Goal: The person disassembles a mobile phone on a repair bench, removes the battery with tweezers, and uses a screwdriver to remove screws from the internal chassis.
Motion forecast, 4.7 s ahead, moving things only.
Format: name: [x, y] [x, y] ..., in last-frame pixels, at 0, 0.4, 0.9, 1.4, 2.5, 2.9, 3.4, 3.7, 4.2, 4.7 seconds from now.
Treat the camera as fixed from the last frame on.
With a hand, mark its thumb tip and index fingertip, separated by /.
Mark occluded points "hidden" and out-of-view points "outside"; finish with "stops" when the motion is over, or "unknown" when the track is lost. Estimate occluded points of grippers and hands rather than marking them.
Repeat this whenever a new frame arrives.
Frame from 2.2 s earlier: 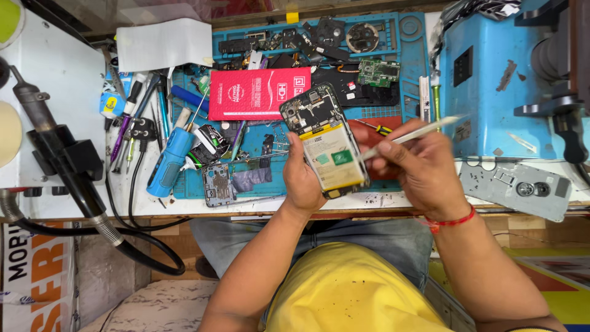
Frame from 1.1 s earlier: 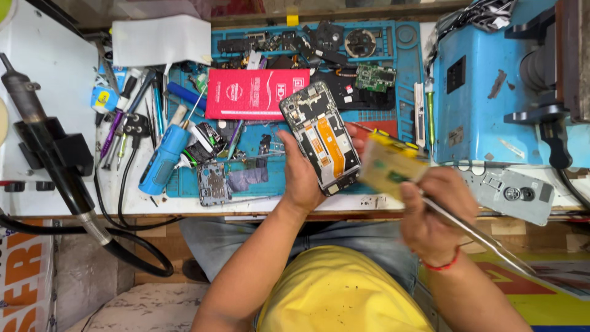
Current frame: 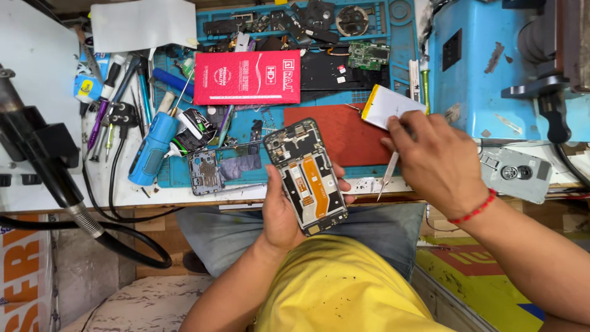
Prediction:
phone chassis with orange flex cable: [305, 177] [302, 181] [336, 188] [369, 193] [382, 190] [394, 187] [389, 177] [384, 186] [378, 185] [350, 155]
metal tweezers: [390, 171] [406, 65] [413, 69] stops
left hand: [265, 163]/[326, 157] [260, 170]/[324, 161] [304, 173]/[356, 175] [352, 181]/[381, 171] [374, 183]/[394, 180] [386, 188]/[396, 184] [389, 191]/[390, 188] [373, 180]/[388, 166] [361, 173]/[385, 163] [315, 151]/[374, 138]
right hand: [388, 141]/[392, 122] [422, 112]/[431, 72] [371, 177]/[380, 168] [375, 185]/[381, 176] [385, 183]/[392, 175] [396, 190]/[400, 181] [390, 187]/[396, 178] [390, 183]/[394, 174] [382, 175]/[389, 169] [357, 210]/[366, 182]

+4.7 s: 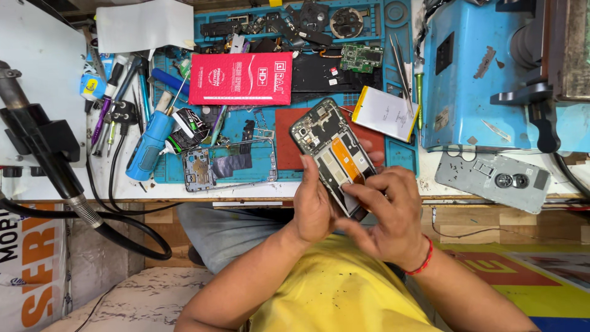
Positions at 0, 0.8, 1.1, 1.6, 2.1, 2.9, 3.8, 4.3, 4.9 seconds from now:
phone chassis with orange flex cable: [336, 159] [338, 162] [340, 160] [351, 155] [384, 103] [407, 93] outside outside outside
phone display panel: hidden hidden [316, 157] [319, 156] [335, 127] [283, 135] [301, 162] [329, 162] [347, 154]
left hand: [299, 154]/[361, 142] [343, 191]/[349, 138] [345, 194]/[352, 141] [342, 182]/[349, 134] [321, 141]/[335, 114] [288, 121]/[325, 105] [289, 163]/[304, 150] [314, 164]/[305, 110] [323, 150]/[315, 121]
right hand: [341, 213]/[349, 186] [360, 223]/[358, 185] [366, 226]/[361, 191] [375, 213]/[385, 157] [423, 163]/[409, 121] [427, 175]/[417, 122] [588, 102]/outside [401, 165]/[423, 137] [403, 150]/[417, 140]

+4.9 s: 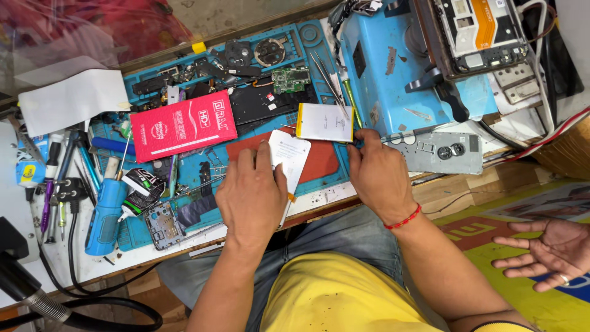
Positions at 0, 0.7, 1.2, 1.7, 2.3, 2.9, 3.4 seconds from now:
phone battery with yellow edges: [325, 123] [325, 110] stops
phone display panel: [286, 171] [273, 173] stops
left hand: [279, 169]/[263, 144] [332, 143]/[336, 124] [324, 137]/[329, 122] [322, 138]/[326, 125] [326, 145]/[337, 120] [325, 146]/[331, 134] [325, 147]/[331, 134]
right hand: [350, 148]/[359, 135] [350, 152]/[354, 138] [345, 165]/[345, 140] [346, 174]/[348, 140] [348, 172]/[338, 147] [355, 175]/[354, 150] [358, 162]/[354, 144]

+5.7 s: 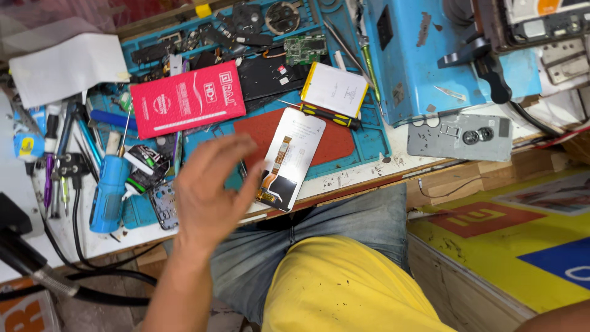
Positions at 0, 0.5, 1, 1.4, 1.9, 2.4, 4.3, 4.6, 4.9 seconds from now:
phone chassis with orange flex cable: [544, 14] [544, 14] [544, 14] [544, 14] [544, 14] [544, 14] hidden hidden outside
phone display panel: [290, 159] [290, 159] [300, 155] [256, 180] [67, 118] [84, 132] stops
left hand: [261, 163]/[249, 143] [265, 159]/[243, 140] [303, 195]/[273, 148] [266, 215]/[219, 172] [108, 144]/[28, 128] [194, 181]/[163, 174] [361, 304]/[360, 272] [363, 312]/[362, 282] [321, 270]/[319, 255]

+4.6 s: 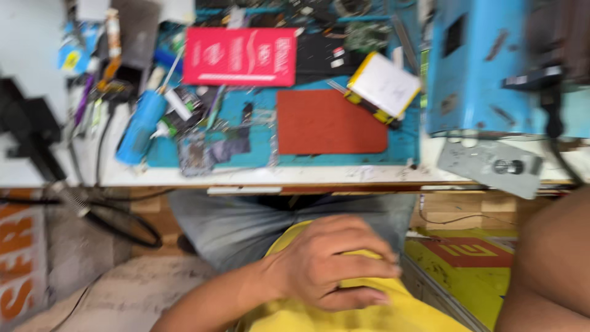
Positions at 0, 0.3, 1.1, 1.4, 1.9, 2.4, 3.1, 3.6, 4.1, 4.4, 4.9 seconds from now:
blue electric screwdriver: [141, 127] [141, 127] [141, 127] [141, 127] [132, 126] [112, 123] [293, 259] [288, 253] [295, 256] stops
left hand: [385, 303]/[393, 274] [339, 253]/[340, 238] [355, 250]/[354, 241] [339, 240]/[336, 229] [145, 147]/[117, 117] [133, 146]/[93, 109] [311, 270]/[306, 241] [311, 259]/[296, 246] [323, 261]/[304, 244] stops
right hand: [563, 21]/[555, 46] outside outside unknown

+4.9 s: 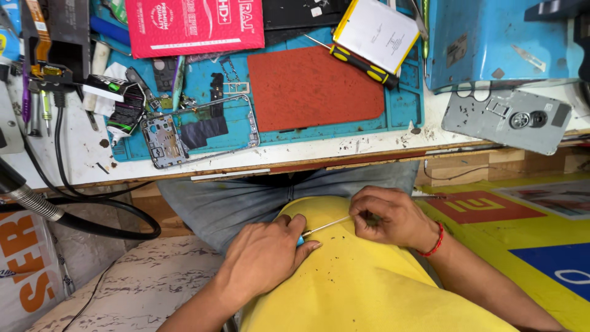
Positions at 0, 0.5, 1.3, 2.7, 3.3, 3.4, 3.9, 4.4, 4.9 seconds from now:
blue electric screwdriver: [289, 243] [286, 239] [288, 236] [265, 238] [265, 229] [265, 231] [265, 231] [289, 234] [393, 211]
left hand: [317, 245]/[294, 231] [313, 240]/[291, 227] [316, 233]/[294, 217] [307, 235]/[298, 233] [303, 225]/[305, 208] [303, 225]/[305, 208] [303, 224]/[304, 211] [314, 224]/[312, 215] [401, 221]/[413, 193]
right hand: [355, 216]/[357, 214] [406, 196]/[405, 197] [351, 197]/[350, 197] [376, 193]/[375, 194] [356, 202]/[355, 198] [357, 205]/[356, 201] [401, 188]/[401, 187] [401, 187]/[412, 176] [369, 221]/[389, 178]

